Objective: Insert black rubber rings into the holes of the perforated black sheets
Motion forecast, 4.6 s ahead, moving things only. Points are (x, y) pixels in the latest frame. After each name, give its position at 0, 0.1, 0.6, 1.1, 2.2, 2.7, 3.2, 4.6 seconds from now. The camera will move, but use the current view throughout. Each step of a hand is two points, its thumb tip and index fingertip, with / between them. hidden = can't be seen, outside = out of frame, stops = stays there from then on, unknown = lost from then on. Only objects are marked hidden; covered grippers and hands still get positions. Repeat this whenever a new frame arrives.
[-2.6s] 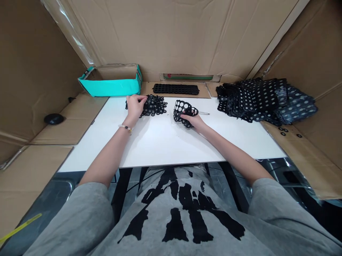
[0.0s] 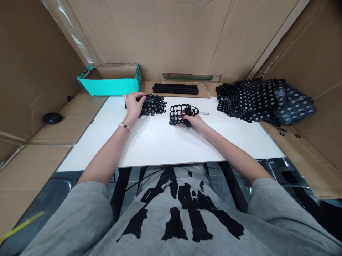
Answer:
left hand: (149, 95)/(148, 99) (151, 95)/(151, 97) (173, 115)/(173, 111) unknown

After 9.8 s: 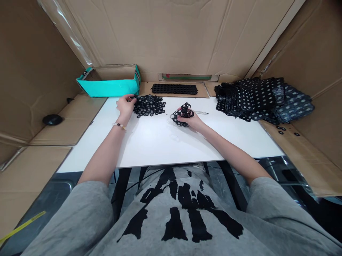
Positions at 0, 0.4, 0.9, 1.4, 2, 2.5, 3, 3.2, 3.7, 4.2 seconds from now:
left hand: (135, 98)/(135, 95) (175, 119)/(174, 117) (164, 102)/(160, 104) (136, 93)/(133, 99) (177, 120)/(176, 116) (150, 93)/(149, 97) unknown

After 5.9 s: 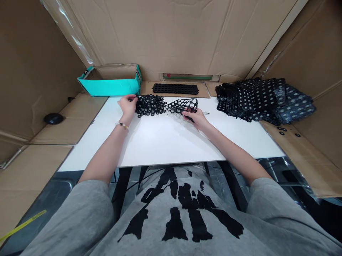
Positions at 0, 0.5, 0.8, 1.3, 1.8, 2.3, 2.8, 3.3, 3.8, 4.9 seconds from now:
perforated black rubber sheet: (183, 107) (184, 108) (184, 110) (182, 109) (183, 110) (181, 109) (177, 109) (177, 109) (175, 110) (178, 108)
right hand: (181, 113)/(185, 111) (178, 115)/(181, 113) (178, 117)/(184, 114) (179, 116)/(188, 113) (178, 116)/(184, 113) (178, 116)/(183, 115) (178, 115)/(184, 115) (176, 116)/(180, 115) (175, 119)/(179, 118) (177, 115)/(179, 119)

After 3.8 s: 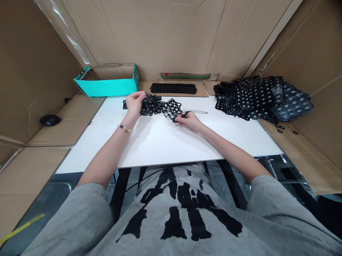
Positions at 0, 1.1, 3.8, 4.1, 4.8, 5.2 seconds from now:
perforated black rubber sheet: (174, 110) (177, 107) (175, 88) stops
left hand: (147, 94)/(147, 96) (178, 118)/(178, 118) (125, 105)/(117, 97) (126, 106)/(118, 97) stops
right hand: (173, 119)/(178, 118) (175, 114)/(178, 118) (193, 85)/(194, 88) (195, 87)/(197, 86) (168, 86)/(167, 84) (163, 90)/(161, 90)

